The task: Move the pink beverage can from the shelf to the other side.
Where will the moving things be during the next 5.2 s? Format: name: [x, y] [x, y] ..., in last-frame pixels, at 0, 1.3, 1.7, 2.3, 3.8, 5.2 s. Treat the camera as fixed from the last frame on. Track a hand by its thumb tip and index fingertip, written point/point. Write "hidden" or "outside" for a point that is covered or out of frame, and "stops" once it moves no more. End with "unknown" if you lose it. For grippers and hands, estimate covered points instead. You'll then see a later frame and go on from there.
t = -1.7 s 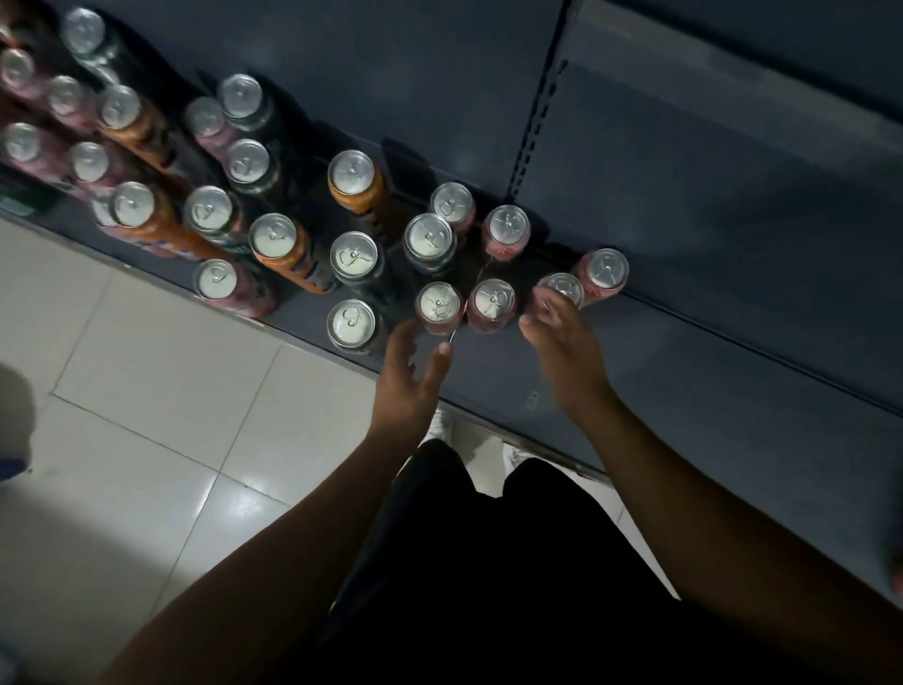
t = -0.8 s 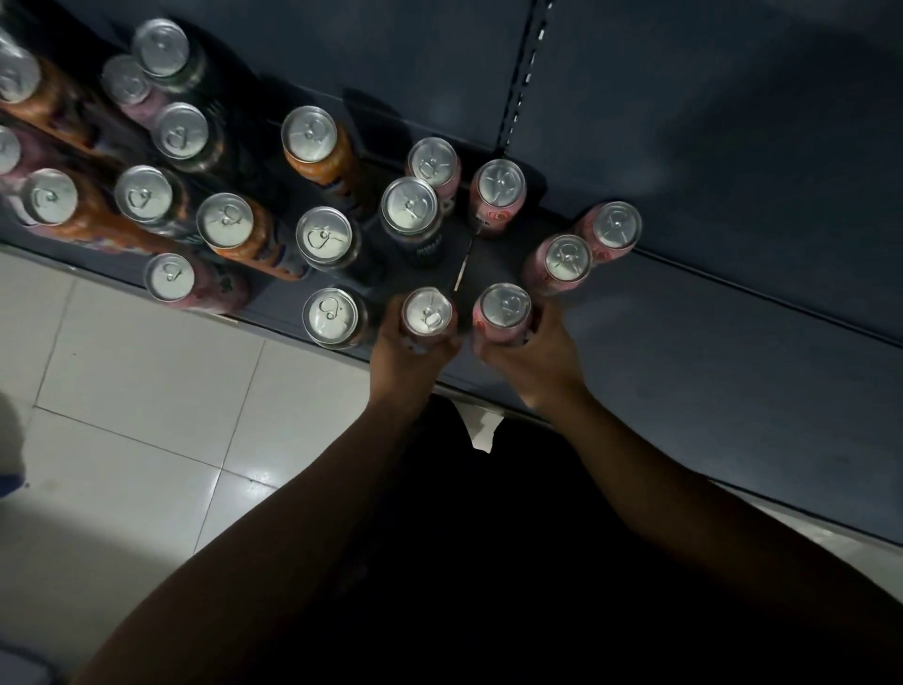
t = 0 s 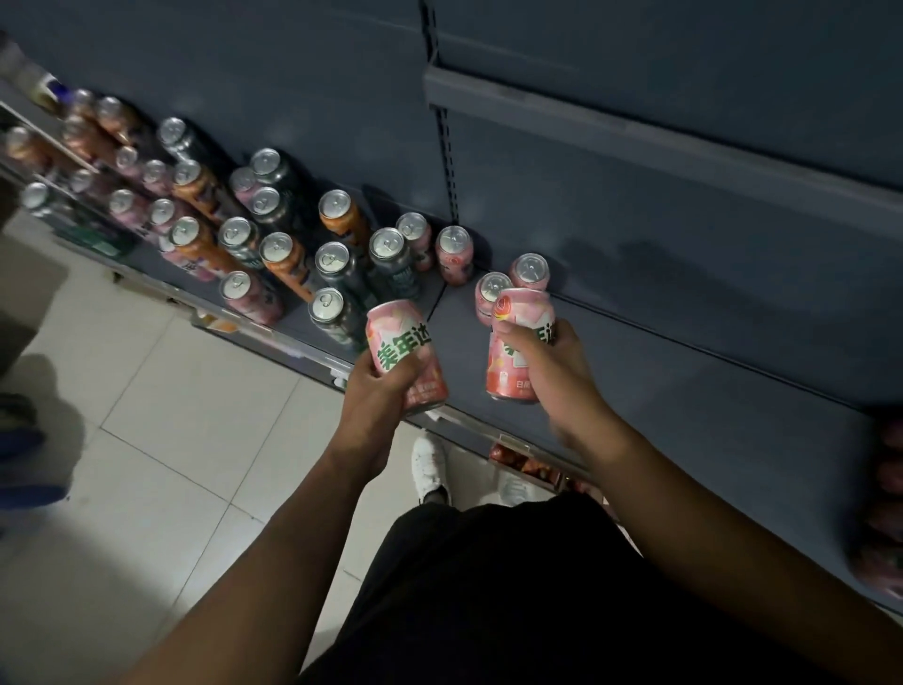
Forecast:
pink Mirinda can: [406, 354] [641, 521] [836, 504] [846, 432] [785, 380] [785, 380]
pink Mirinda can: [519, 345] [857, 576] outside outside [846, 398] [846, 398]
left hand: [429, 355]/[419, 348] [697, 547]/[669, 494] [902, 538]/[875, 485] [888, 468]/[849, 409] [804, 408]/[776, 362] [431, 478]/[407, 437]
right hand: [499, 329]/[517, 322] [838, 584]/[872, 553] outside outside [844, 420]/[878, 404] [498, 454]/[508, 411]

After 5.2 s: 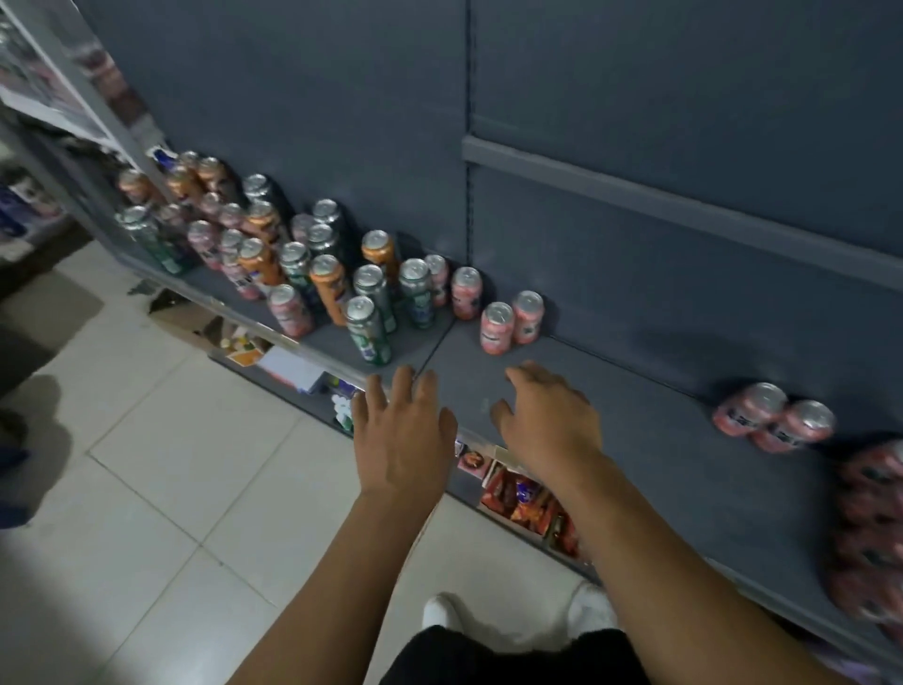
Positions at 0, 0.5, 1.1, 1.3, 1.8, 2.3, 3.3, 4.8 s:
pink Mirinda can: [497, 328] [497, 328] [497, 328] [497, 328] [497, 328] [489, 317] [500, 217] [840, 395]
pink Mirinda can: [528, 316] [528, 316] [528, 316] [528, 316] [528, 316] [527, 316] [588, 238] outside
left hand: [445, 407]/[428, 376] [414, 356]/[406, 327] [477, 314]/[470, 289] [483, 322]/[475, 293] [503, 342]/[495, 304] [504, 335]/[496, 304] [517, 190]/[516, 198] outside/[889, 380]
right hand: [500, 395]/[509, 370] [498, 358]/[504, 341] [544, 333]/[550, 321] [536, 310]/[546, 297] [523, 313]/[544, 304] [510, 325]/[535, 309] [603, 217]/[592, 224] outside

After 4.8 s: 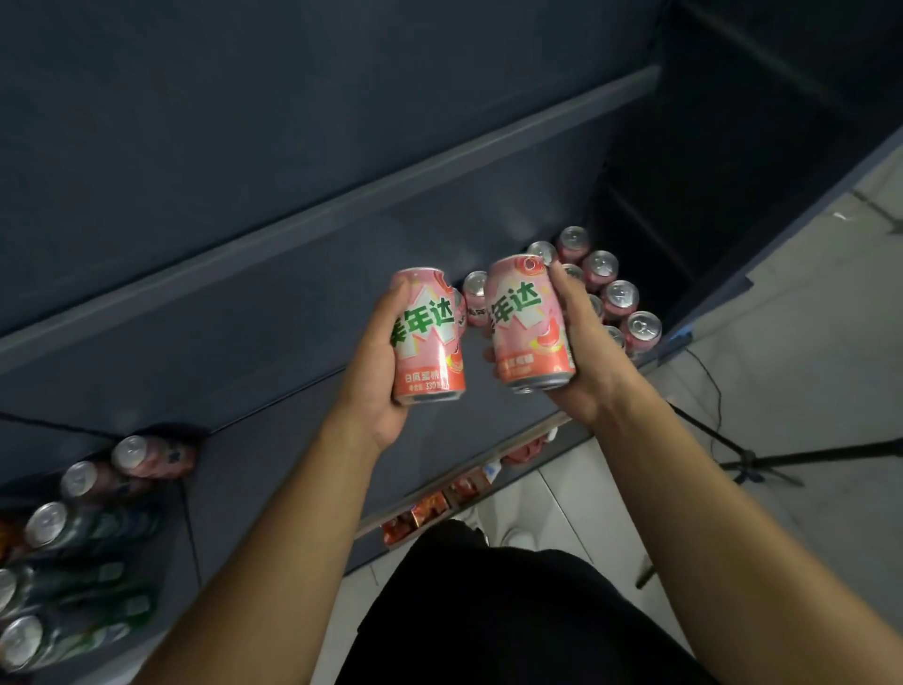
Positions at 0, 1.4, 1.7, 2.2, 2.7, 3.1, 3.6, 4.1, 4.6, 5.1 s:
pink Mirinda can: [427, 336] [458, 342] stops
pink Mirinda can: [529, 323] [501, 318] [497, 317] [496, 319] [495, 324] stops
left hand: [412, 286]/[441, 294] [484, 348]/[457, 324] [484, 356]/[451, 328] [482, 350]/[448, 329] [443, 349]/[411, 338] [330, 447]/[279, 435] outside outside outside outside
right hand: [551, 265]/[497, 293] [490, 337]/[496, 313] [494, 337]/[495, 306] [500, 335]/[499, 299] [480, 320]/[470, 294] [375, 418]/[343, 374] [157, 655]/[115, 590] [92, 609]/[91, 555] [88, 523]/[106, 485] [91, 502]/[122, 460]

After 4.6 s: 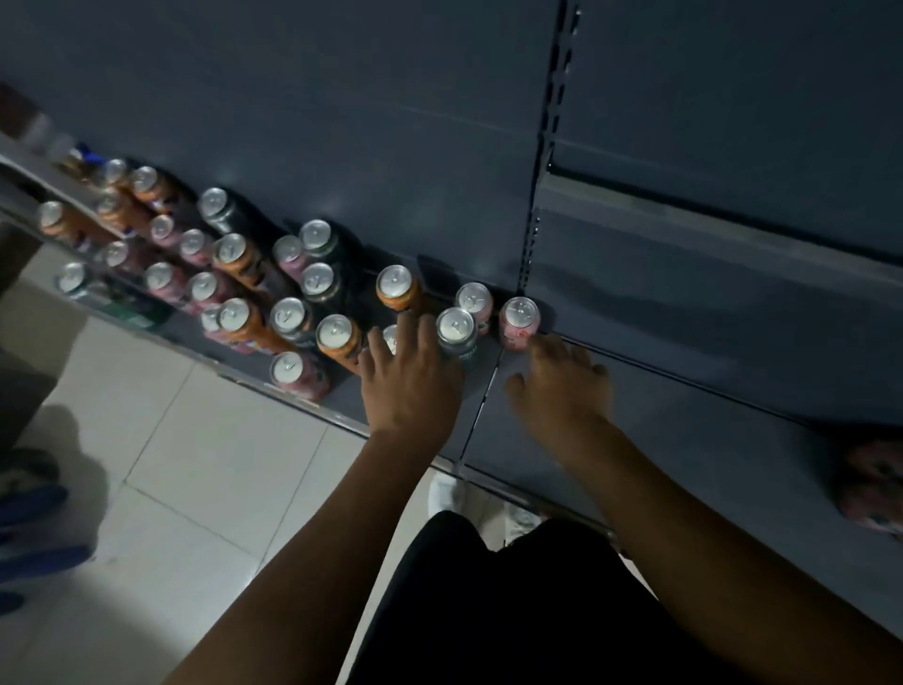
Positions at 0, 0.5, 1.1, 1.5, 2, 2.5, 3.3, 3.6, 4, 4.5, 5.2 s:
pink Mirinda can: [474, 305] [474, 305] [474, 305] [471, 303] [452, 262] [427, 266] [544, 353] [684, 466] outside outside outside
pink Mirinda can: [519, 322] [519, 322] [521, 323] [519, 327] [528, 342] [548, 337] [649, 417] [815, 570] outside outside outside
left hand: [448, 365]/[426, 331] [445, 287]/[446, 256] [459, 287]/[504, 275] [448, 292]/[496, 284] [427, 288]/[456, 232] [408, 253]/[433, 233] [547, 277]/[591, 339] [728, 427]/[720, 443] outside outside outside
right hand: [518, 377]/[533, 349] [506, 348]/[537, 328] [502, 337]/[543, 313] [496, 337]/[530, 324] [490, 345]/[530, 349] [552, 296]/[562, 304] [711, 408]/[654, 392] outside/[796, 510] outside outside outside

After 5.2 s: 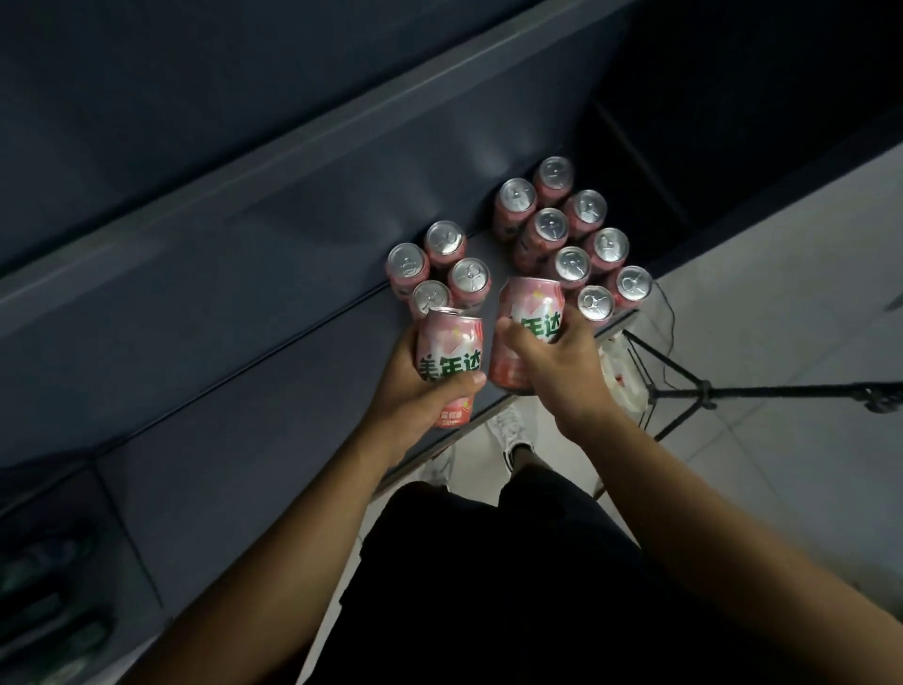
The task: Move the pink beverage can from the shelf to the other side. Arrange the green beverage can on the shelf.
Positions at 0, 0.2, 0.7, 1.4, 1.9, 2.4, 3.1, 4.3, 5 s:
pink Mirinda can: [449, 367] [451, 350] stops
pink Mirinda can: [526, 333] [522, 319] [509, 305] [492, 315] stops
left hand: [482, 377]/[456, 328] [482, 369]/[437, 317] [482, 355]/[445, 326] [494, 351]/[432, 328] [441, 392]/[400, 361] [288, 663]/[188, 678] outside outside outside
right hand: [500, 319]/[520, 309] [500, 330]/[527, 308] [488, 332]/[511, 297] [478, 349]/[493, 297] [474, 338]/[458, 286] [328, 582]/[272, 517] outside outside outside

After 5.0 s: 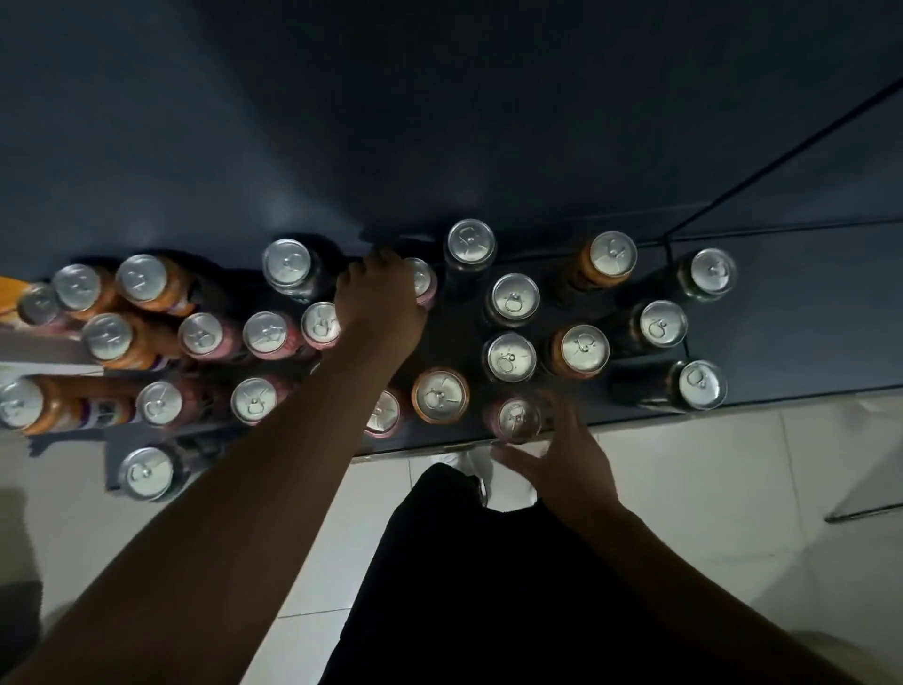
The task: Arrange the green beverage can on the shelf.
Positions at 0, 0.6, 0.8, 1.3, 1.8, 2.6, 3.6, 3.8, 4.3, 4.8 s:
pink Mirinda can: [419, 281] [423, 283] [423, 274] [420, 285] [480, 293] outside outside outside outside outside
pink Mirinda can: [515, 419] [530, 414] [543, 414] [603, 345] [766, 335] outside outside outside outside outside
left hand: [415, 313]/[380, 256] [429, 314]/[405, 267] [433, 302]/[400, 255] [384, 257]/[388, 242] [478, 245]/[503, 233] outside outside outside outside outside
right hand: [495, 450]/[528, 400] [499, 439]/[532, 403] [524, 441]/[542, 397] [613, 350]/[560, 307] outside/[674, 258] outside outside outside outside outside

